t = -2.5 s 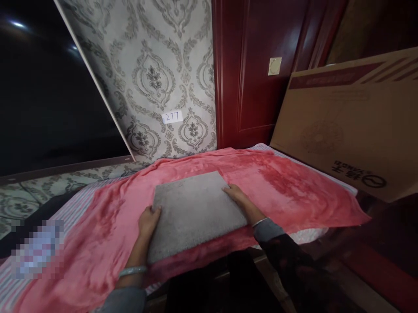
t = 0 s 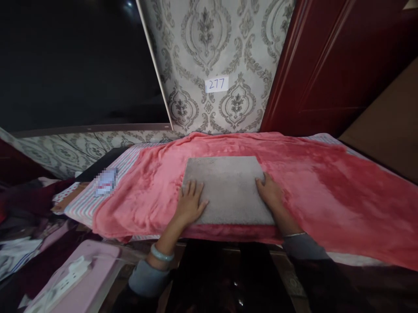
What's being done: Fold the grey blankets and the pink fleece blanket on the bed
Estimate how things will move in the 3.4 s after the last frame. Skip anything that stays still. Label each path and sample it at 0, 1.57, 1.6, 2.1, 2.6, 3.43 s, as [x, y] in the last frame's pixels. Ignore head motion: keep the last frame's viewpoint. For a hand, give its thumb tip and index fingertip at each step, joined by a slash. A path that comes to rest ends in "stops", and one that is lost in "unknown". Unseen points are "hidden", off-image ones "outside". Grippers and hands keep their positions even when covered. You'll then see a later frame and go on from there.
left hand: [204, 199]/[199, 183] [211, 186]/[209, 174] [211, 186]/[209, 174] [209, 184]/[208, 173] [189, 175]/[187, 174] [191, 175]/[191, 177]
right hand: [258, 178]/[264, 173] [216, 178]/[215, 168] [215, 179]/[216, 168] [251, 180]/[257, 171] [255, 173]/[255, 176] [255, 173]/[254, 176]

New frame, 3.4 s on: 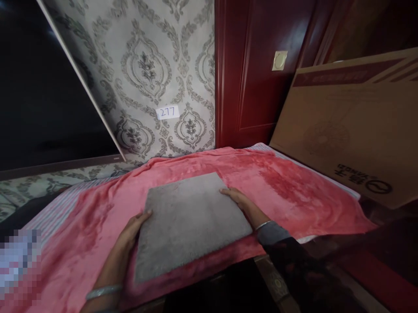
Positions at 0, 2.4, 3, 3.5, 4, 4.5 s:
grey square blanket: [189, 221] [360, 175] hidden hidden hidden hidden
left hand: [155, 213]/[155, 215] [403, 75]/[363, 85] unknown
right hand: [219, 192]/[220, 195] outside unknown

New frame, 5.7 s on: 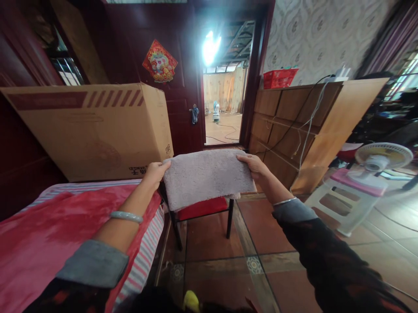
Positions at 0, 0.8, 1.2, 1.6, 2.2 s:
left hand: [175, 161]/[169, 169] [171, 164]/[168, 170] [166, 165]/[163, 161] [207, 171]/[202, 154] [176, 186]/[172, 168]
right hand: [234, 155]/[237, 158] [232, 160]/[235, 163] [236, 158]/[237, 160] [206, 158]/[204, 151] [207, 160]/[206, 153]

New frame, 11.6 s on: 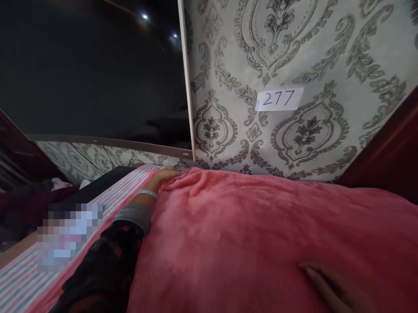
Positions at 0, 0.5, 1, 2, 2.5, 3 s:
pink fleece blanket: [274, 243] [272, 243] [270, 243] outside outside outside

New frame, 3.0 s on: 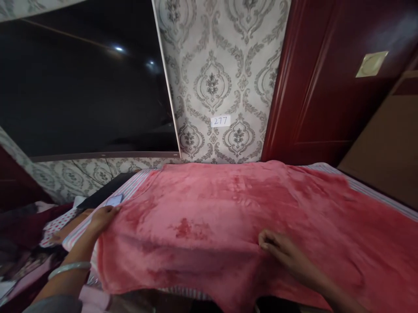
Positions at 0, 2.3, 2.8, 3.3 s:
pink fleece blanket: [245, 222] [239, 205] [237, 199] [235, 200]
left hand: [118, 206]/[116, 216] [143, 198]/[140, 197] unknown
right hand: [261, 241]/[265, 253] [242, 213]/[241, 219] [227, 177]/[224, 176] [216, 167]/[215, 167]

